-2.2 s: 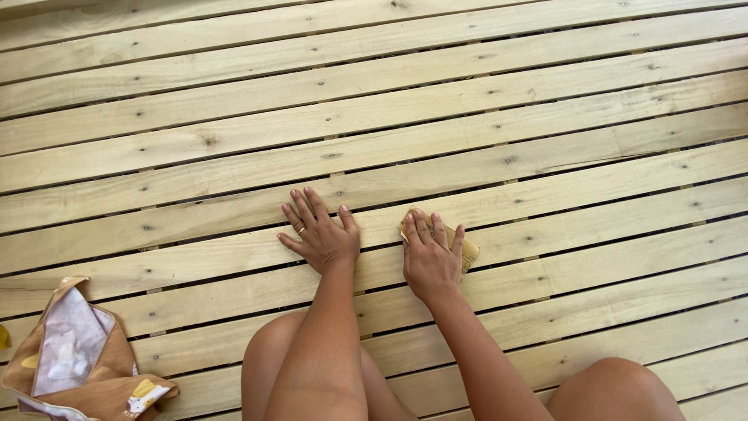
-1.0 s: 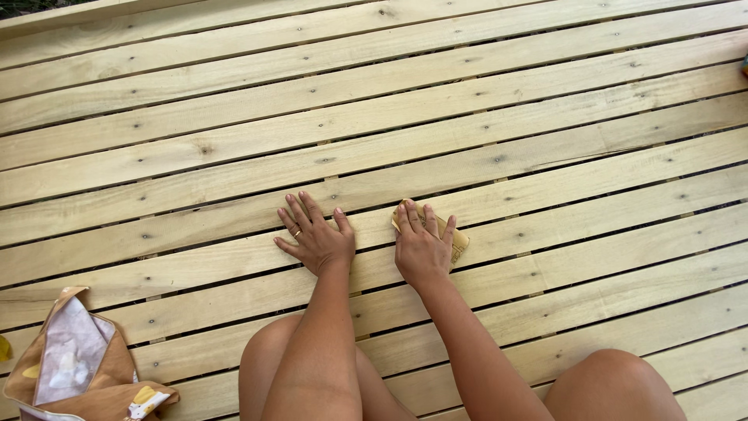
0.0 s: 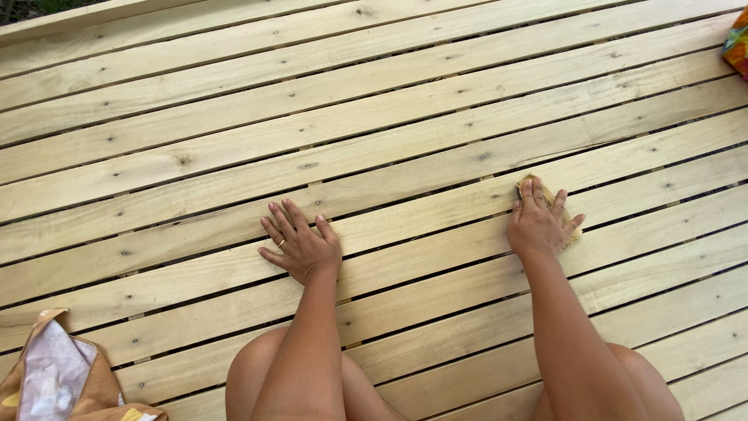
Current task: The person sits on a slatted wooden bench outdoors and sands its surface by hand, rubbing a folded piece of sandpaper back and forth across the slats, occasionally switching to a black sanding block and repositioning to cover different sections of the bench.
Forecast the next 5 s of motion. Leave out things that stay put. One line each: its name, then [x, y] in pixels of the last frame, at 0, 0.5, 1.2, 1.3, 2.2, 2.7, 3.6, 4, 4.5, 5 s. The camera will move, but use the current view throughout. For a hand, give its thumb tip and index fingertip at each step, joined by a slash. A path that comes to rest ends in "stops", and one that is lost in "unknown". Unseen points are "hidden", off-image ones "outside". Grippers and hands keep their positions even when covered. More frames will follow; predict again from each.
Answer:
tan-backed black sandpaper sheet: [549, 213] [496, 213] [539, 221] [492, 232] [483, 232] [468, 225] [453, 219] stops
right hand: [513, 198]/[524, 175] [459, 208]/[461, 180] [502, 210]/[514, 188] [453, 228]/[466, 199] [451, 234]/[456, 207] [434, 225]/[439, 199] [418, 225]/[424, 196] stops

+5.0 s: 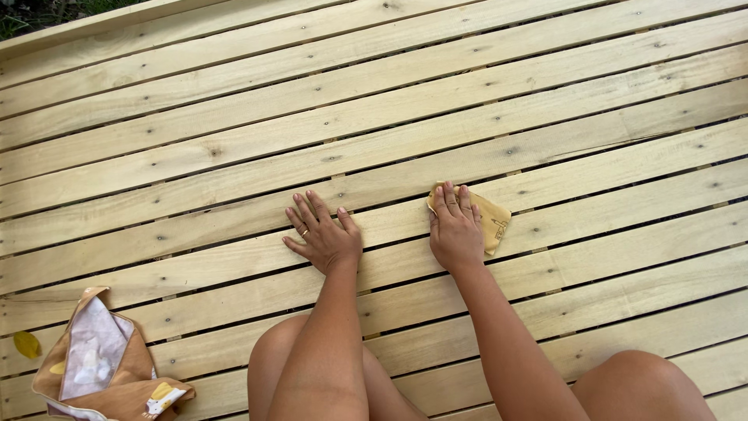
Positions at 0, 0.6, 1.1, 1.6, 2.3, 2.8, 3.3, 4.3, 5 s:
tan-backed black sandpaper sheet: [470, 215] [466, 229] [466, 231] [440, 234] [555, 127] [686, 234] [613, 134] [461, 72] [358, 178]
left hand: [339, 211]/[307, 191] [343, 207]/[311, 188] [343, 207]/[310, 188] [344, 207]/[311, 188] [453, 111]/[417, 25] [470, 216]/[459, 113] [568, 117]/[509, 22] [454, 79]/[451, 78] [382, 185]/[366, 155]
right hand: [434, 217]/[440, 189] [431, 233]/[435, 203] [435, 243]/[436, 212] [412, 243]/[411, 214] [572, 142]/[567, 81] [721, 241]/[729, 156] [711, 131]/[700, 21] [519, 85]/[515, 62] [468, 147]/[471, 131]

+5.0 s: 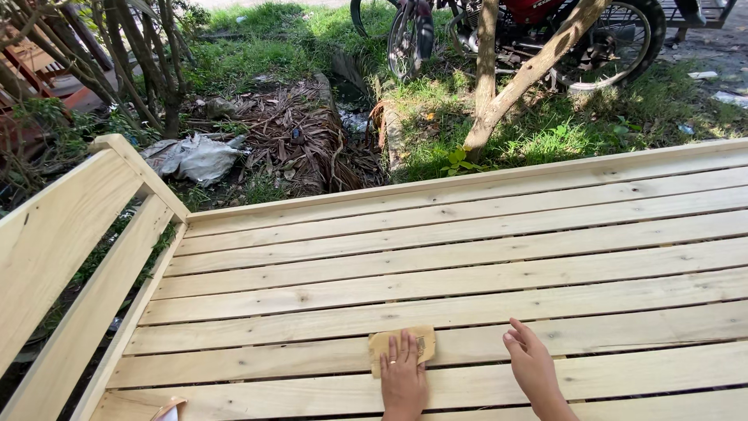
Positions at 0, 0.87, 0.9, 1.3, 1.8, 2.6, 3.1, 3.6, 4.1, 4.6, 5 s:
tan-backed black sandpaper sheet: [402, 349] [344, 350] [359, 344] [515, 334] [315, 345] [286, 364] [519, 355] [313, 380] [506, 367] [389, 381] [484, 401]
left hand: [424, 359]/[412, 328] [370, 354]/[367, 330] [380, 351]/[377, 327] [536, 356]/[539, 333] [338, 347]/[333, 325] [305, 372]/[306, 347] [539, 381]/[542, 356] [333, 389]/[333, 363] [521, 386]/[526, 360] [404, 405]/[410, 374] outside/[508, 404]
right hand: [507, 334]/[511, 320] [510, 397]/[530, 371] [509, 398]/[530, 371] [522, 395]/[550, 372] [519, 397]/[541, 371] [518, 401]/[558, 382] [529, 403]/[574, 391] [525, 403]/[566, 386] [542, 404]/[575, 385] [542, 407]/[573, 387] [550, 404]/[576, 383]

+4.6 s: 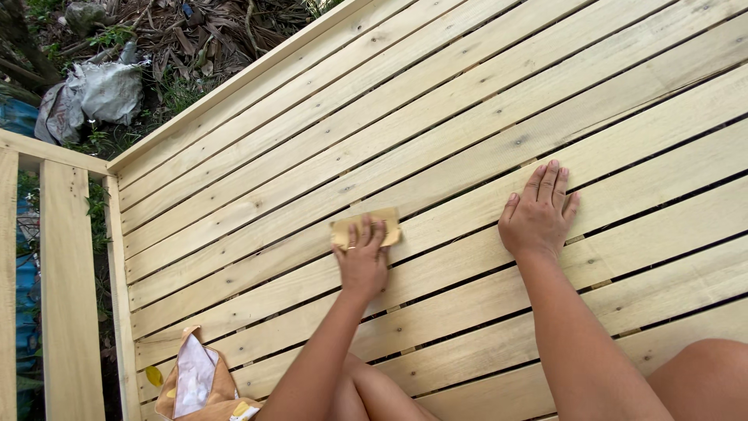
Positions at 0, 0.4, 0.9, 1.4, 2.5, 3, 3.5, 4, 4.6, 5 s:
tan-backed black sandpaper sheet: [366, 230] [457, 213] [392, 180] [423, 128] [423, 17] [303, 150] [340, 128] [403, 85] [433, 111] [367, 149]
left hand: [386, 244]/[384, 216] [471, 234]/[481, 207] [372, 166]/[380, 170] [363, 95]/[387, 83] [285, 147]/[282, 142] [267, 160]/[246, 150] [270, 172]/[251, 163] [269, 173]/[250, 164] [281, 168]/[248, 162] [340, 126]/[320, 119]
right hand: [515, 197]/[545, 167] [521, 192]/[546, 161] [439, 188]/[474, 153] [376, 129]/[438, 161] [421, 31]/[430, 29] [307, 167]/[294, 150] [352, 144]/[334, 121] [408, 111]/[397, 85] [429, 139]/[429, 110] [369, 175]/[357, 143]

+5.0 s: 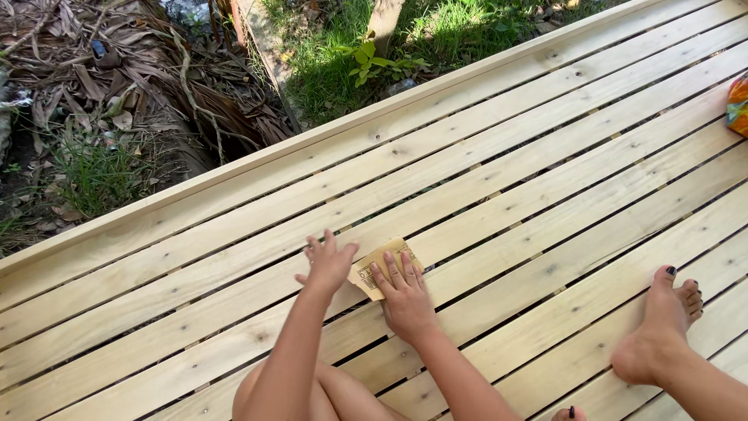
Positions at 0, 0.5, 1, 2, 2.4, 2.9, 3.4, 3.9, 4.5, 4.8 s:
tan-backed black sandpaper sheet: [386, 269] [534, 179] [506, 206] [509, 197] [479, 266] [483, 181] [451, 281] [385, 228] [424, 219] [463, 203]
left hand: [357, 244]/[323, 229] [391, 241]/[362, 205] [435, 263]/[424, 227] [431, 258]/[419, 225] [429, 256]/[419, 224] [426, 252]/[407, 220] [327, 244]/[299, 223] [323, 243]/[293, 224] stops
right hand: [387, 295]/[375, 263] [513, 189]/[522, 166] [496, 228]/[500, 201] [489, 205]/[503, 182] [472, 291]/[471, 259] [465, 190]/[473, 168] [445, 307]/[437, 273] [383, 252]/[376, 222] [416, 242]/[414, 210] [457, 226]/[452, 199]

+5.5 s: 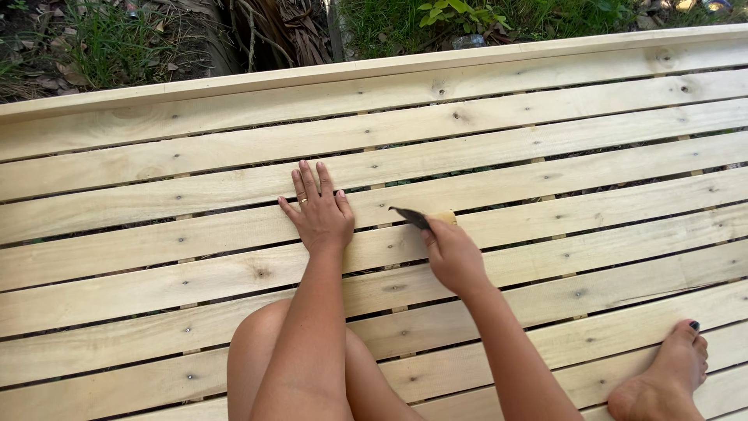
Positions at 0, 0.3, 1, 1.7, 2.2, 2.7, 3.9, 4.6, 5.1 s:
tan-backed black sandpaper sheet: [423, 220] [418, 190] [502, 231] [434, 270] [411, 181] [439, 242] [401, 148] [475, 168] [440, 159]
right hand: [426, 232]/[424, 221] [433, 187]/[420, 191] [492, 240]/[491, 216] [418, 297]/[418, 261] [391, 199]/[393, 171] [419, 266]/[424, 233] [380, 164]/[382, 140] [450, 179]/[459, 155] [424, 186]/[422, 153]

